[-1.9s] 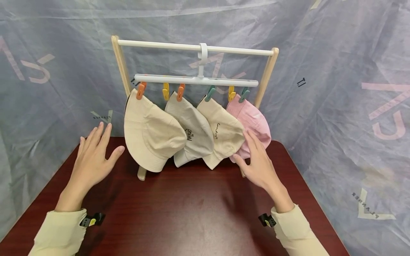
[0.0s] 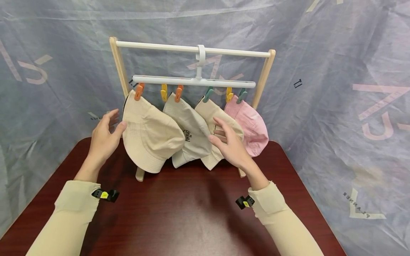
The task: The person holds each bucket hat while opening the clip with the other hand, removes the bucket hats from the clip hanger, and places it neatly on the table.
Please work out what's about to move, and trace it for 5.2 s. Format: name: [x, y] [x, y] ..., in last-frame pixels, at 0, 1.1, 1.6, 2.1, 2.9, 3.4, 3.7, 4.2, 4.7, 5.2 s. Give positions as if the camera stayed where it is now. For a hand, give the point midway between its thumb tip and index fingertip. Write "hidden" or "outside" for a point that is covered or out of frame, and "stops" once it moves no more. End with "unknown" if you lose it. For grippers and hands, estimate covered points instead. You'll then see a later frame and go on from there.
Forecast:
right hand: [212, 126] [202, 126] [197, 126] [185, 115] [161, 102] [152, 98] [148, 97] [142, 92] [140, 90] [138, 89]

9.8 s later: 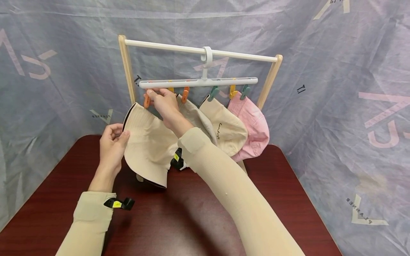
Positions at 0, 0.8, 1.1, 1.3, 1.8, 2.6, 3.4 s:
left hand: [127, 128] [123, 132] [122, 133] [123, 134] [123, 134] [122, 135] [124, 137]

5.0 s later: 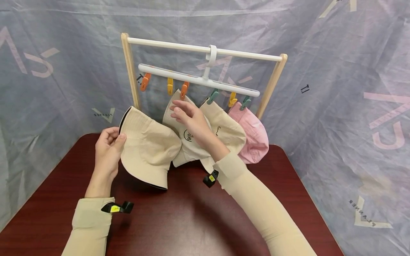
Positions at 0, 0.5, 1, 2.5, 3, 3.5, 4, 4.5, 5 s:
right hand: [174, 104] [185, 115] [190, 127] [186, 145] [183, 148] [181, 152] [179, 155] [176, 158] [174, 160]

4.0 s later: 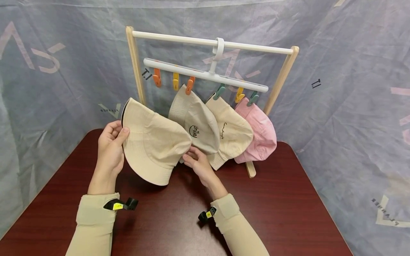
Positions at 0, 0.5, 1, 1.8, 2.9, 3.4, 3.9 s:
plain beige bucket hat with black lining: [154, 142] [153, 141] [151, 141] [147, 143] [131, 148] [125, 151] [116, 157]
left hand: [126, 125] [124, 125] [122, 125] [112, 130] [93, 140] [87, 145] [77, 156]
right hand: [185, 151] [181, 154] [179, 157] [181, 153] [168, 151] [160, 151] [151, 153]

